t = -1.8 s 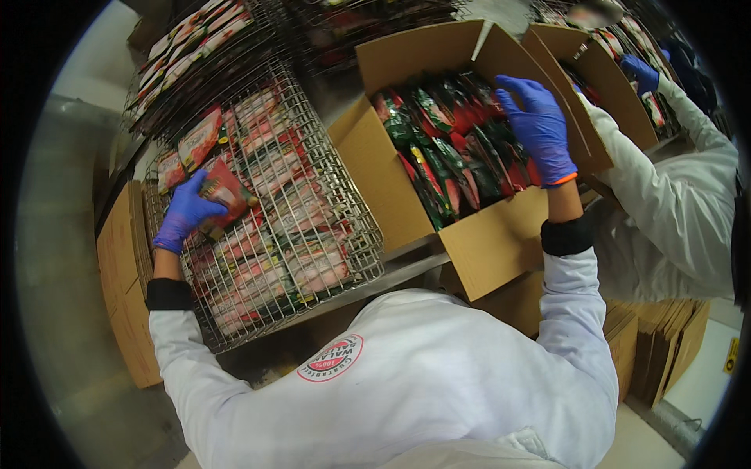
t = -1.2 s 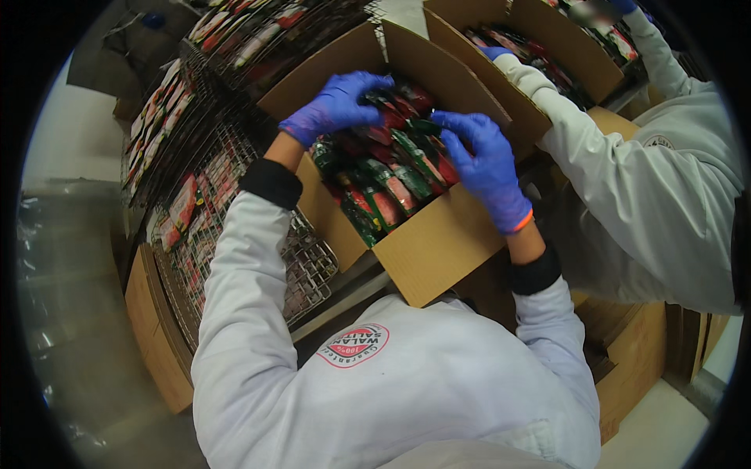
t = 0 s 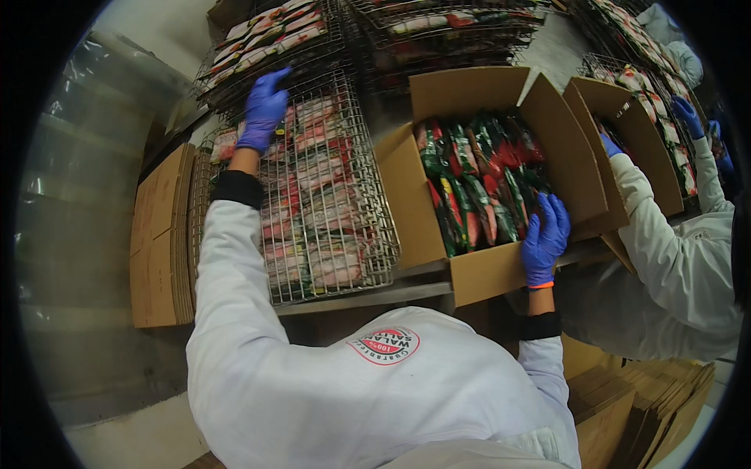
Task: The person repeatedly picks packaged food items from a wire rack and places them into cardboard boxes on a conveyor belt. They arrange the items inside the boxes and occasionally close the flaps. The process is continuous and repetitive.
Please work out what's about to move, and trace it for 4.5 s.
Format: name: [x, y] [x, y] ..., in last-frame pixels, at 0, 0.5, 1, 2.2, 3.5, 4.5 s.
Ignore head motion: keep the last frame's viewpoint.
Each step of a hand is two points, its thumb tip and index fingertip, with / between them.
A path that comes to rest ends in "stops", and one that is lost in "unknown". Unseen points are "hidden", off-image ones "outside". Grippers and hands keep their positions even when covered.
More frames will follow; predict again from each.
red and green food packet: [224, 145] [224, 145] [224, 145] [224, 145] [420, 70] [428, 133]
left hand: [291, 90]/[294, 69] [272, 149]/[270, 130] [279, 157]/[261, 136] [388, 86]/[397, 71] [415, 74]/[418, 44] [434, 115]/[436, 116]
right hand: [536, 217]/[543, 196] [529, 165]/[532, 141] [479, 125]/[486, 115] [483, 131]/[483, 122] [516, 193]/[534, 163] [585, 282]/[587, 270]

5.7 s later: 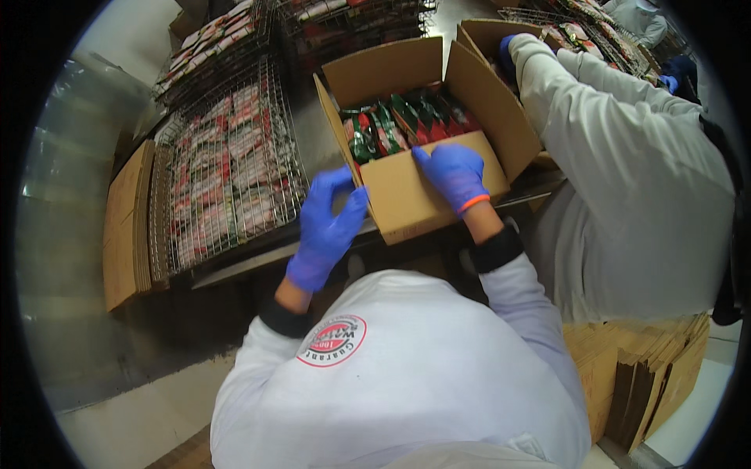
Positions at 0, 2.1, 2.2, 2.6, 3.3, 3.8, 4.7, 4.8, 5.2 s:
cardboard box full of food packets: [420, 141] outside stops
folding brown cardboard box: [123, 229] [123, 229] [123, 229] [123, 229] [109, 239] [134, 161] [412, 124] [427, 124] [372, 129]
left hand: [358, 198]/[345, 170] [195, 236]/[201, 232] [214, 247]/[212, 251] [156, 270]/[152, 271] [106, 279]/[99, 277] [75, 343]/[65, 335] [363, 150]/[369, 141] [410, 148]/[405, 146] [537, 91]/[542, 76]
right hand: [416, 152]/[443, 169] [405, 170]/[391, 171] [404, 184]/[390, 185] [387, 203]/[375, 204] [308, 248]/[303, 242] [364, 223]/[357, 215] [459, 112]/[455, 127] [469, 112]/[477, 140] [435, 156]/[450, 174]

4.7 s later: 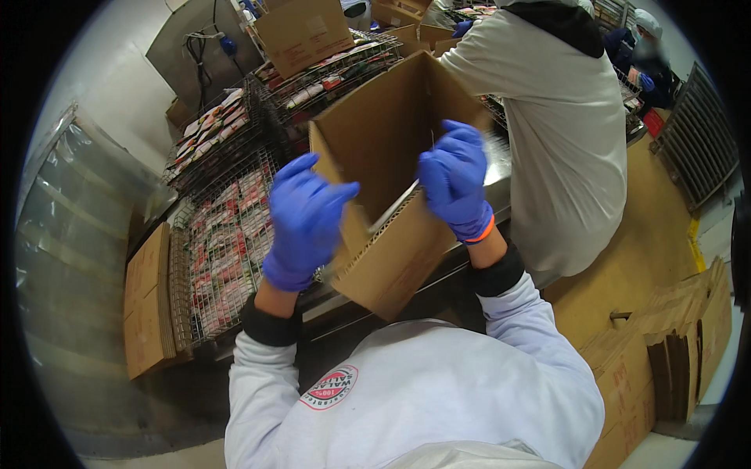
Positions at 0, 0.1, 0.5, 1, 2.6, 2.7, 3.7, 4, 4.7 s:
folding brown cardboard box: [393, 182] [405, 179] [364, 191] [355, 205] [392, 194] [394, 192] [369, 199] [368, 204] [363, 201]
wire rack tray: [231, 240] [231, 240] [231, 240] [231, 240] [231, 240] [231, 240] [231, 240] [235, 233] [172, 112]
left hand: [359, 198]/[362, 192] [394, 197]/[390, 197] [478, 126]/[478, 113] [269, 117]/[267, 122] [348, 195]/[334, 180] [345, 201]/[335, 186] [333, 253]/[322, 227] [263, 300]/[254, 320] [73, 231]/[71, 234]
right hand: [419, 157]/[419, 169] [426, 156]/[437, 174] [409, 192]/[424, 204] [333, 180]/[352, 181] [391, 201]/[403, 195] [394, 214]/[406, 205] [394, 227]/[403, 232] [392, 231]/[402, 236] [384, 229]/[392, 232]

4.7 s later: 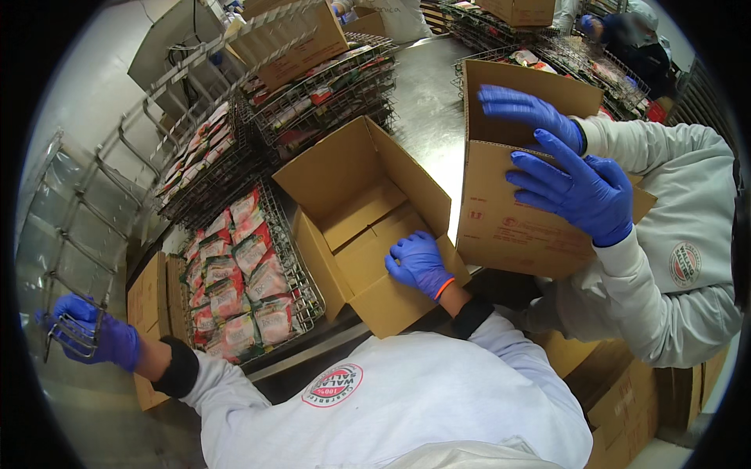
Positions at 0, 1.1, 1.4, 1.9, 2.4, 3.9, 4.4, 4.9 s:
folding brown cardboard box: [366, 225] [375, 220] [361, 227] [385, 229] stops
wire rack tray: [147, 147] [329, 50] [299, 64] hidden hidden hidden hidden hidden
bunch of red and green food packets: [241, 335] [241, 335] [241, 335] [241, 335] [243, 335] [241, 270] [351, 272] [351, 272]
bunch of red and green food packets: [276, 320] [276, 320] [276, 320] [276, 320] [287, 313] [290, 230] [385, 252] [410, 240]
left hand: [62, 294]/[61, 296] [302, 64]/[289, 81] [244, 92]/[252, 87] [233, 331]/[230, 326] [258, 340]/[257, 314] [244, 269]/[238, 260] [296, 277]/[283, 260] [242, 358]/[229, 321]
right hand: [391, 257]/[399, 259] [397, 258]/[405, 256] [386, 259]/[396, 260] [394, 259]/[392, 254] [287, 314]/[279, 287] [290, 231]/[301, 197] [375, 241]/[393, 238] [400, 237]/[424, 221]

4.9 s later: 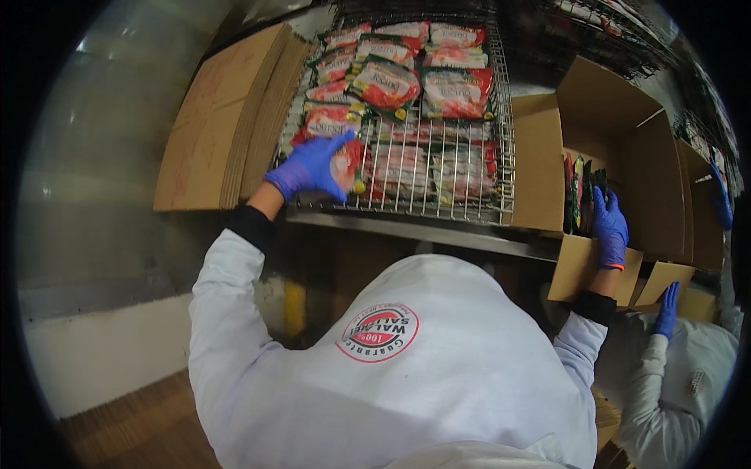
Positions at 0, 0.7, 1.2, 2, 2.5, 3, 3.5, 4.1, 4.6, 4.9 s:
bunch of red and green food packets: [594, 197] [585, 195] [572, 192] [580, 199] [579, 199] [573, 187] [589, 203] stops
bunch of red and green food packets: [332, 164] [331, 136] [319, 163] [297, 147] [318, 161] [645, 151] [605, 208] [594, 198] [601, 202] [604, 206]
left hand: [342, 194]/[351, 140] [330, 153]/[350, 99] [319, 162]/[316, 132] [302, 149]/[298, 135] [322, 171]/[324, 156] [622, 151]/[641, 146] [604, 212]/[602, 213] [552, 109]/[549, 93] [393, 84]/[387, 75] [464, 110]/[468, 60]
right hand: [594, 190]/[606, 190] [593, 186]/[600, 196] [589, 180]/[599, 185] [581, 194]/[590, 191] [585, 191]/[597, 194] [569, 196]/[589, 193] [604, 182]/[587, 188] [586, 202]/[597, 197] [601, 198]/[611, 212] [605, 203]/[615, 216]

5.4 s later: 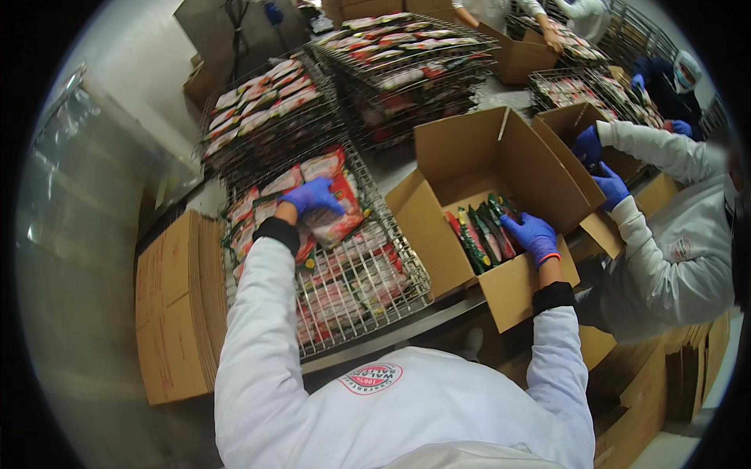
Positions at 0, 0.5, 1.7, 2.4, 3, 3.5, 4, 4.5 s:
bunch of red and green food packets: [505, 224] [499, 226] [536, 240] hidden hidden hidden hidden hidden
bunch of red and green food packets: [337, 213] [349, 227] [554, 231] hidden hidden hidden hidden hidden
flattened cardboard box with red print: [169, 311] [169, 311] [169, 311] [169, 311] [174, 328] [165, 328] [177, 313] [177, 313]
red and green tocino packet: hidden hidden [303, 242] [303, 242] [303, 242] [303, 242] [303, 242] [342, 235]
left hand: [343, 209]/[333, 183] [337, 232]/[320, 199] [401, 293]/[402, 277] [241, 426]/[241, 420] [208, 404]/[210, 400] [230, 396]/[235, 394] [304, 315]/[311, 305] [335, 221]/[329, 209]
right hand: [503, 219]/[520, 222] [494, 230]/[495, 212] [435, 337]/[419, 321] [245, 389]/[241, 387] [225, 318]/[233, 312] [213, 338]/[227, 310] [462, 414]/[470, 394] [529, 379]/[534, 363]

